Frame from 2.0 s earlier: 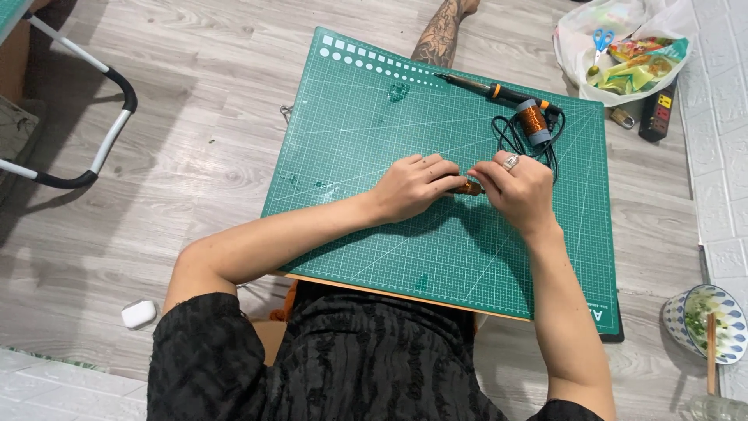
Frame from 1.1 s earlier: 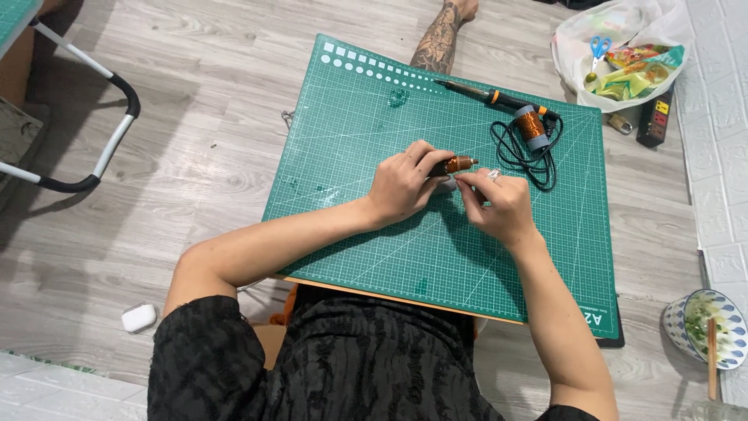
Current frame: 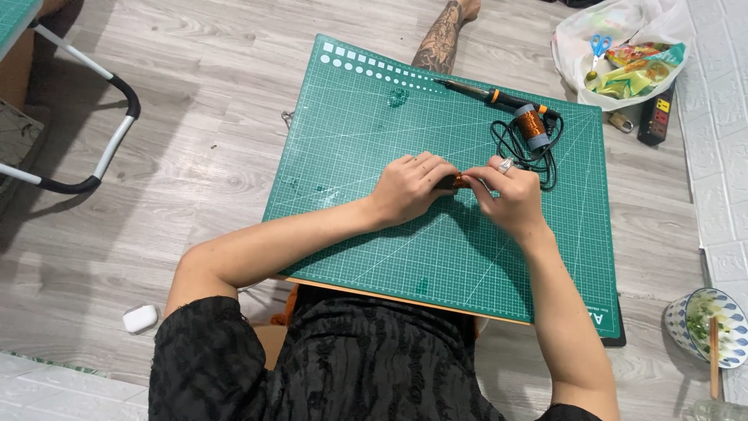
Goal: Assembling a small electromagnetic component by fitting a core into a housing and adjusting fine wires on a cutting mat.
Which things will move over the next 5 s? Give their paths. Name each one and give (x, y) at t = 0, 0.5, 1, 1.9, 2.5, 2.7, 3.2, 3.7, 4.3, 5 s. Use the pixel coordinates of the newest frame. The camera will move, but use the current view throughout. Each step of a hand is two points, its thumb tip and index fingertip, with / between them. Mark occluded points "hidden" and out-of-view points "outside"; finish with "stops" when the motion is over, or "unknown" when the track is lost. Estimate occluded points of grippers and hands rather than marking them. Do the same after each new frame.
brown-handled tool wound with copper wire: (449, 181) (447, 165) (442, 161) (448, 181) (426, 135) (427, 135) (455, 194) (447, 192) (443, 171) (438, 161)
gray plastic tube: hidden hidden hidden (411, 124) (412, 106) (415, 130) stops
left hand: (457, 186)/(460, 169) (446, 175)/(451, 154) (448, 168)/(447, 147) (451, 187)/(458, 161) (431, 144)/(432, 118) (432, 144)/(435, 122) (453, 199)/(464, 186) (446, 199)/(451, 180) (443, 180)/(440, 159) (443, 170)/(439, 143)
right hand: (467, 172)/(467, 174) (460, 177)/(455, 177) (469, 176)/(457, 180) (467, 171)/(470, 174) (453, 176)/(448, 180) (460, 179)/(449, 180) (483, 178)/(467, 176) (470, 173)/(462, 173) (459, 179)/(454, 178) (461, 178)/(452, 175)

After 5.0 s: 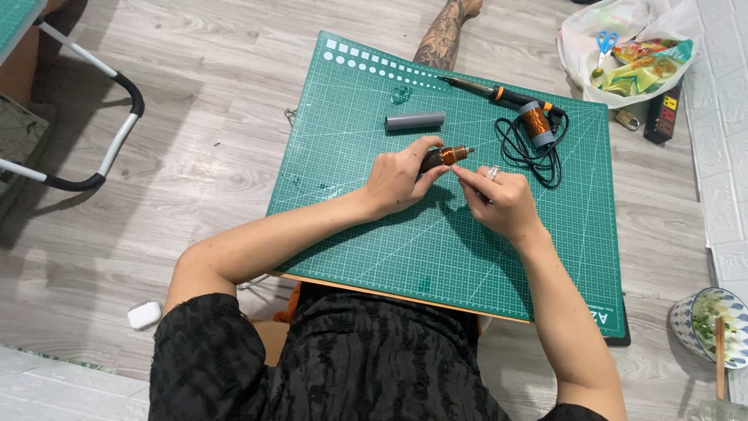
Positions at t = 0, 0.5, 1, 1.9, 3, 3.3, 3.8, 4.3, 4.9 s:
brown-handled tool wound with copper wire: (439, 158) (440, 164) (443, 178) (450, 194) (435, 156) (436, 160) (447, 186) stops
left hand: (445, 167)/(441, 140) (450, 172)/(446, 151) (451, 190)/(454, 167) (453, 205)/(462, 173) (444, 163)/(442, 143) (448, 167)/(442, 148) (455, 197)/(458, 175) (447, 192)/(448, 171) (447, 196)/(441, 170)
right hand: (463, 175)/(454, 172) (466, 174)/(463, 182) (468, 185)/(465, 187) (483, 165)/(477, 171) (469, 169)/(459, 171) (470, 167)/(466, 171) (476, 161)/(471, 161) (474, 165)/(469, 167) (465, 179)/(467, 178)

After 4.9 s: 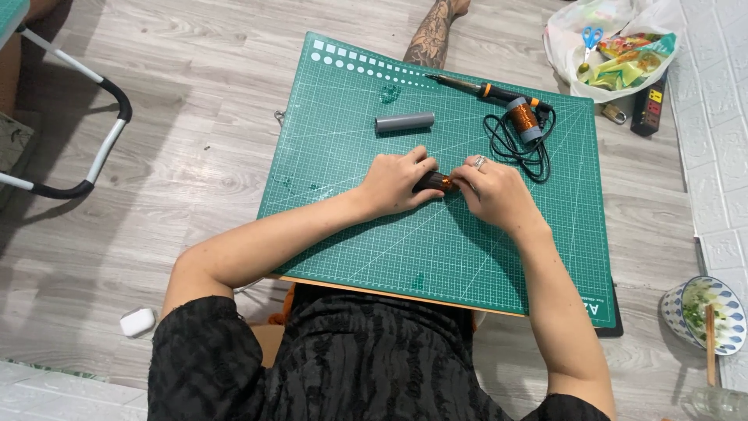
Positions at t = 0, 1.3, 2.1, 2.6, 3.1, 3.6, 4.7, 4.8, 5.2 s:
brown-handled tool wound with copper wire: (435, 181) (432, 181) (432, 181) (429, 185) (421, 183) (417, 179) (417, 158) (415, 154) (404, 156)
left hand: (439, 194)/(432, 169) (432, 192)/(429, 171) (435, 192)/(431, 171) (429, 197)/(439, 177) (433, 185)/(426, 181) (422, 188)/(415, 165) (414, 143)/(407, 135) (411, 137)/(409, 135) (401, 134)/(410, 133)
right hand: (456, 176)/(458, 176) (448, 181)/(440, 168) (445, 189)/(445, 187) (453, 180)/(450, 177) (458, 167)/(448, 163) (447, 178)/(438, 177) (465, 165)/(457, 160) (461, 170)/(452, 167) (471, 161)/(463, 156)

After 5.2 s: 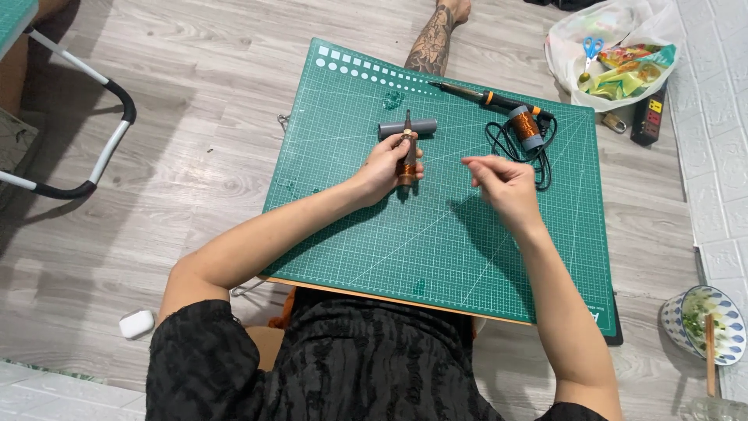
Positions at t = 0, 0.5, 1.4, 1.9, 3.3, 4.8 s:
brown-handled tool wound with copper wire: (407, 159) (404, 162) (349, 138) (373, 152) (421, 168) (420, 173)
left hand: (404, 137)/(413, 136) (404, 135)/(411, 136) (360, 137)/(364, 143) (387, 148)/(393, 157) (444, 189)/(439, 168) (437, 189)/(438, 171)
right hand: (474, 165)/(465, 160) (550, 148)/(546, 142) (593, 137)/(594, 124) (557, 133)/(553, 123) (441, 179)/(439, 174) (452, 189)/(449, 185)

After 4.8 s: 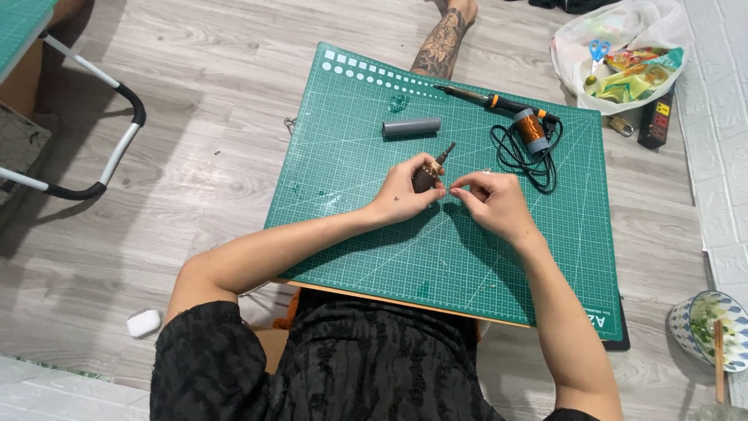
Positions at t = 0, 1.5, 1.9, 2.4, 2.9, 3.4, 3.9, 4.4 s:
left hand: (442, 193)/(443, 175) (441, 170)/(441, 175) (442, 169)/(440, 175) (439, 169)/(439, 175) (440, 169)/(441, 175) (437, 170)/(438, 175) (438, 170)/(441, 173) (447, 184)/(446, 165)
right hand: (457, 193)/(455, 189) (459, 172)/(461, 176) (452, 175)/(455, 178) (449, 180)/(448, 180) (447, 178)/(448, 179) (447, 181)/(446, 181) (451, 179)/(451, 179) (456, 186)/(453, 183)

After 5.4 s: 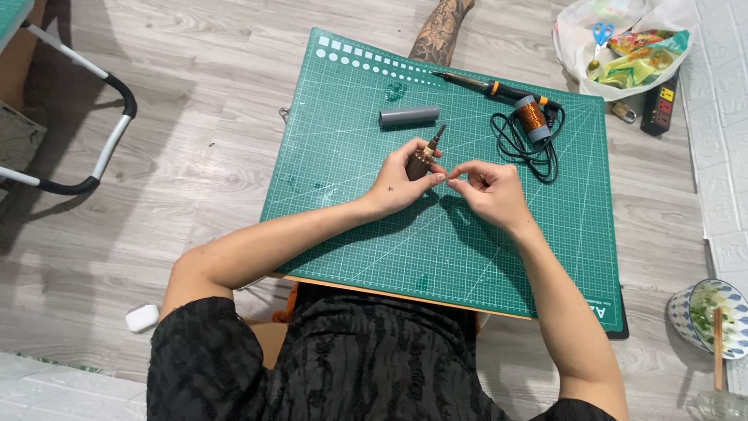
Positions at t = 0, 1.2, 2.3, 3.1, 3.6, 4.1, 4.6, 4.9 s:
left hand: (446, 177)/(443, 155) (439, 178)/(439, 155) (440, 170)/(438, 148) (440, 160)/(447, 163) stops
right hand: (455, 184)/(451, 178) (453, 182)/(452, 179) (460, 173)/(457, 170) (446, 170)/(446, 165) stops

